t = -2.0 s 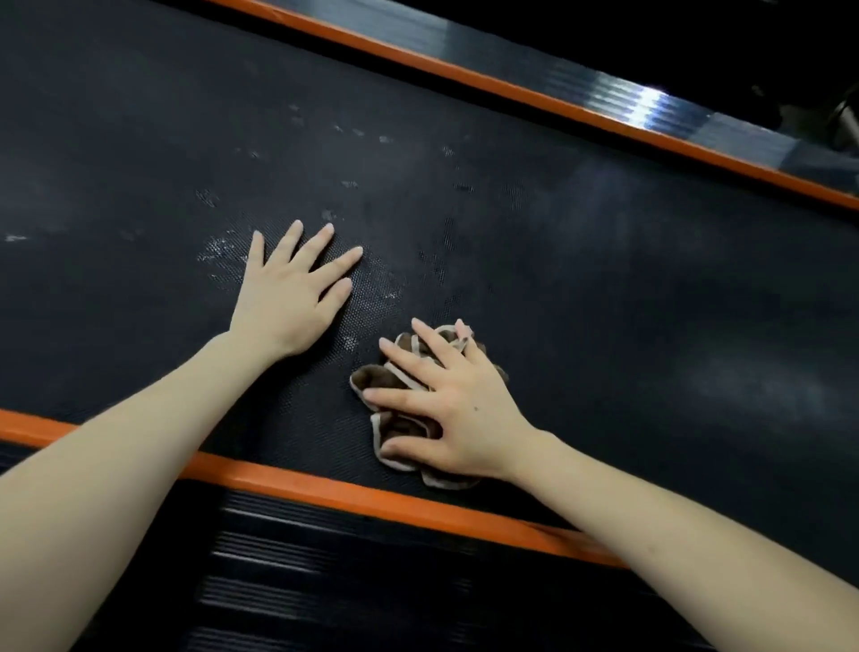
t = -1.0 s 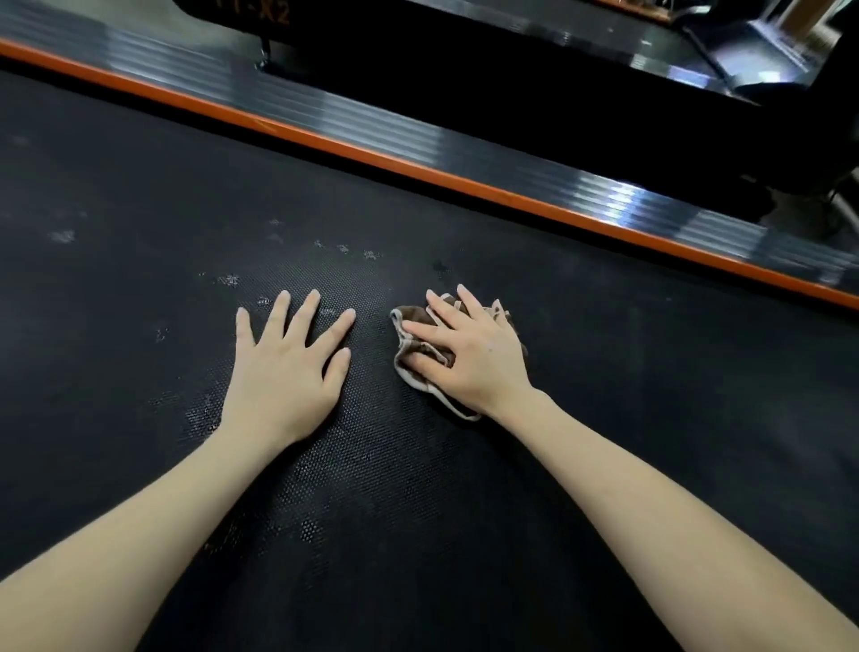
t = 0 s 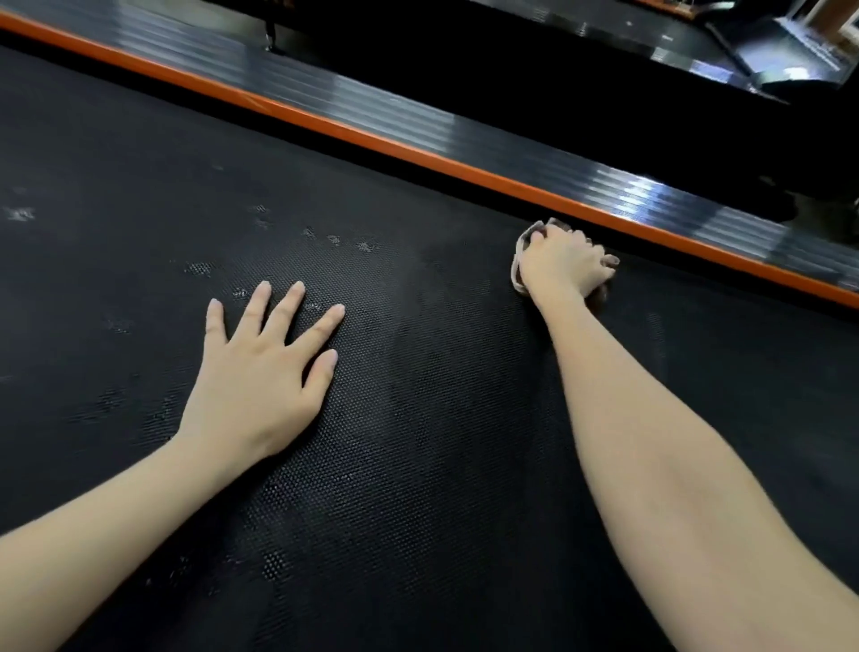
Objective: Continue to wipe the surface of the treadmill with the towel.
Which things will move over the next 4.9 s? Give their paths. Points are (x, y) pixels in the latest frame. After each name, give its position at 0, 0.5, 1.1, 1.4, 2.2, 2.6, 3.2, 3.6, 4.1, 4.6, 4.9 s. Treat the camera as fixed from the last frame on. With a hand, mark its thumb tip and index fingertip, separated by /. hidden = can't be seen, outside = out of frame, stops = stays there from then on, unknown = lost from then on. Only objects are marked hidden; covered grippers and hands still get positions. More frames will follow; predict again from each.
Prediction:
brown towel with pale trim: (553, 255) (438, 433) (680, 464) (449, 397) (392, 487) (329, 552) (302, 623) outside (500, 620) (238, 429) (354, 327)
left hand: (333, 353)/(337, 309) (335, 350)/(340, 303) (340, 352)/(333, 301) (273, 409)/(277, 351) (188, 397)/(221, 337) (158, 405)/(218, 340) (174, 394)/(219, 346) (163, 392)/(218, 344) (207, 291)/(231, 256) (207, 292)/(238, 264) (208, 291)/(238, 262)
right hand: (542, 237)/(550, 246) (405, 437)/(392, 402) (657, 440)/(644, 409) (413, 388)/(406, 366) (355, 481)/(356, 435) (289, 518)/(319, 482) (276, 560)/(316, 516) (482, 649)/(517, 593) (469, 556)/(507, 512) (182, 453)/(203, 387) (317, 313)/(336, 308)

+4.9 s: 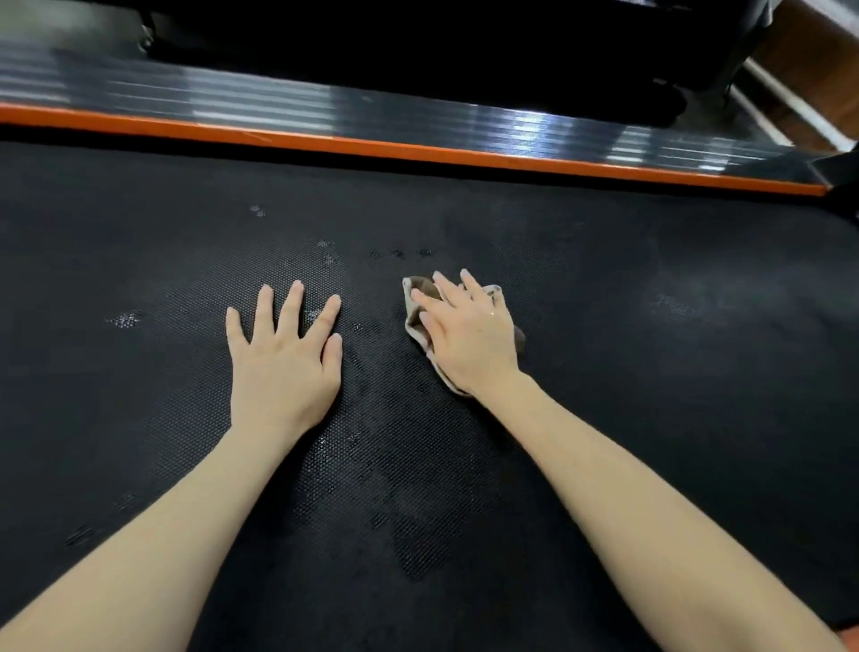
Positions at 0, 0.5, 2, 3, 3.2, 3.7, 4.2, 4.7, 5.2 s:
brown towel with pale trim: (454, 325) (429, 254) (414, 223) (344, 625) (344, 610) (338, 546) (358, 574) (295, 446) (282, 433)
left hand: (335, 335)/(330, 300) (336, 335)/(331, 303) (339, 335)/(334, 300) (222, 477)/(225, 420) (221, 487)/(225, 424) (220, 473)/(224, 414) (202, 467)/(217, 416) (130, 409)/(130, 356) (131, 408)/(132, 354)
right hand: (428, 324)/(423, 314) (384, 254)/(388, 242) (378, 220)/(377, 220) (323, 618)/(330, 529) (300, 643)/(291, 583) (277, 535)/(275, 499) (312, 609)/(323, 523) (268, 441)/(257, 418) (254, 435)/(233, 419)

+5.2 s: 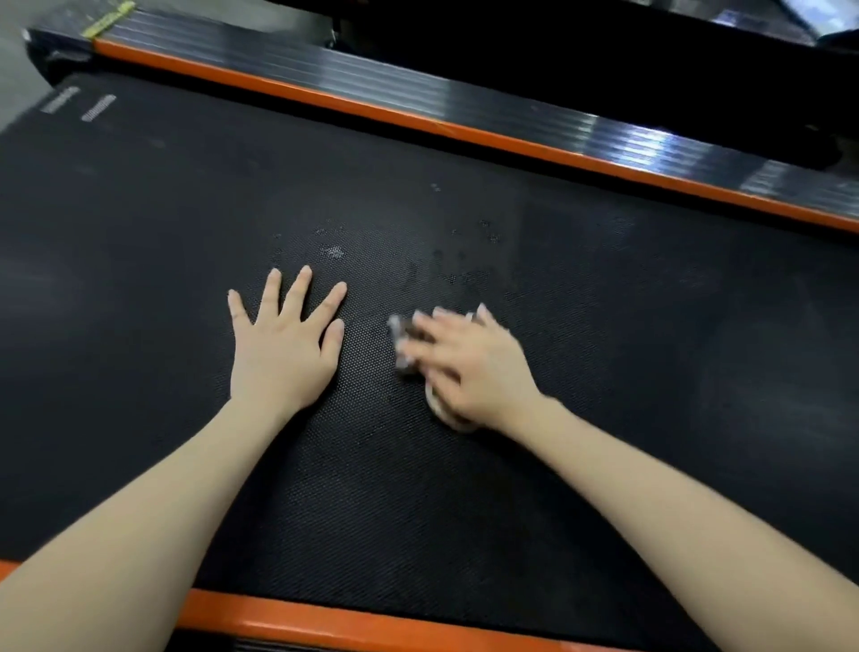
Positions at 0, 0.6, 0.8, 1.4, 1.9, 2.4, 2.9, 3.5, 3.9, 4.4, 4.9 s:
brown towel with pale trim: (443, 366) (454, 379) (466, 315) (446, 269) (541, 194) (460, 207) (455, 212) (464, 444) (460, 445) (476, 457) (405, 458)
left hand: (338, 318)/(340, 279) (343, 310)/(342, 272) (377, 258)/(374, 225) (381, 255)/(380, 220) (383, 256)/(377, 227) (382, 257)/(377, 229) (380, 256)/(377, 225) (384, 266)/(376, 229) (365, 345)/(358, 314) (336, 403)/(338, 354) (231, 341)/(260, 294)
right hand: (424, 361)/(404, 346) (431, 384)/(416, 374) (442, 309)/(431, 303) (425, 268)/(414, 262) (527, 176)/(527, 187) (424, 214)/(425, 200) (424, 212)/(421, 206) (439, 460)/(420, 442) (437, 463)/(420, 441) (451, 478)/(424, 441) (364, 437)/(375, 412)

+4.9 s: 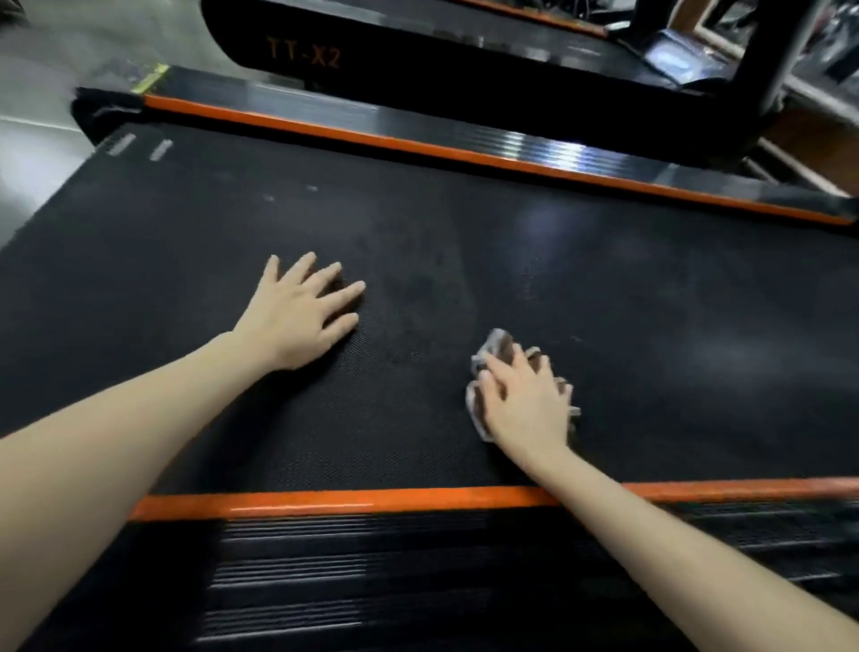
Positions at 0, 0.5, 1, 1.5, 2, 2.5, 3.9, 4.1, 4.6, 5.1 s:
brown towel with pale trim: (515, 384) (582, 418) (535, 358) (422, 331) (483, 291) (437, 262) (438, 225) (451, 209) (411, 184) (415, 188)
left hand: (358, 314)/(362, 280) (338, 307)/(350, 275) (334, 308)/(344, 282) (342, 305)/(345, 281) (348, 268)/(350, 242) (350, 271)/(349, 251) (359, 210)/(352, 190) (356, 207)/(350, 185) stops
right hand: (484, 371)/(475, 360) (558, 402)/(568, 387) (516, 347)/(509, 334) (395, 328)/(390, 321) (463, 287)/(456, 280) (417, 260)/(407, 251) (418, 213)/(409, 206) (437, 201)/(429, 192) (394, 172)/(389, 171) (386, 180)/(385, 171)

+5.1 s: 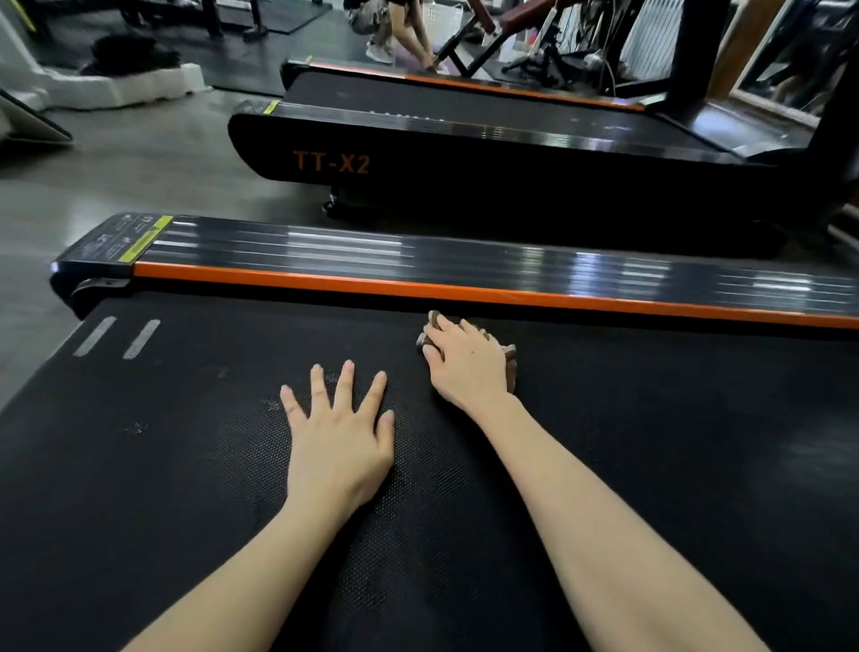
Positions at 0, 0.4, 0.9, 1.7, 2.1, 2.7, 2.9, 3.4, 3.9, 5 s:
brown towel with pale trim: (464, 352) (487, 602) (486, 634) (328, 640) outside outside outside outside outside (265, 560)
left hand: (389, 408)/(379, 362) (384, 406)/(380, 366) outside outside outside outside outside/(148, 620) outside/(123, 592) outside/(133, 591) (155, 493)/(191, 428)
right hand: (427, 347)/(424, 328) (439, 618)/(414, 564) outside/(419, 595) outside/(269, 605) outside outside outside outside outside (195, 578)/(212, 529)

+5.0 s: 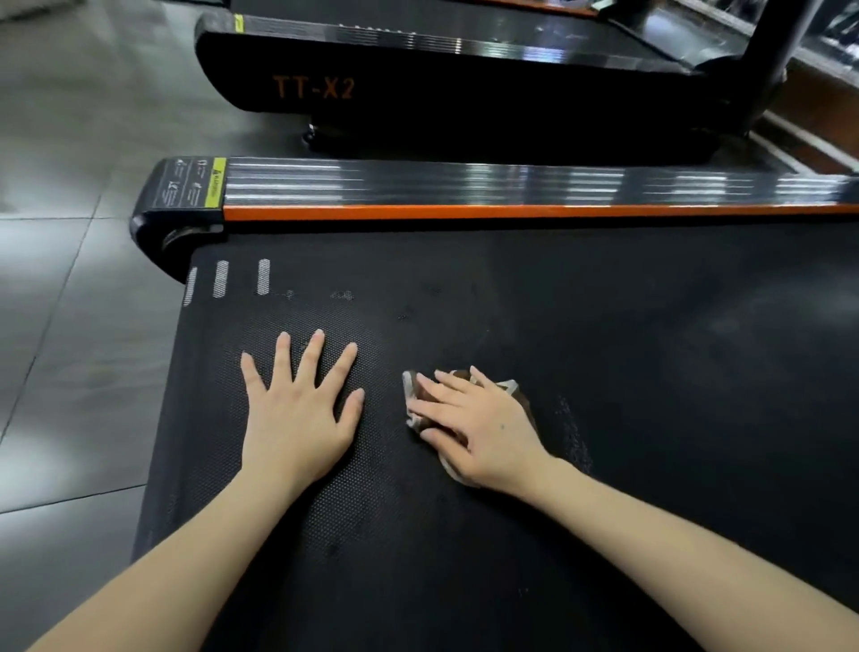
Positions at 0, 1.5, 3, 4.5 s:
brown towel with pale trim: (463, 417) (454, 264) (643, 492) outside
left hand: (360, 389)/(349, 344) (358, 396)/(346, 360) (275, 523)/(277, 463) (230, 565)/(247, 495)
right hand: (422, 434)/(408, 408) (426, 251)/(428, 250) (607, 467)/(597, 442) outside

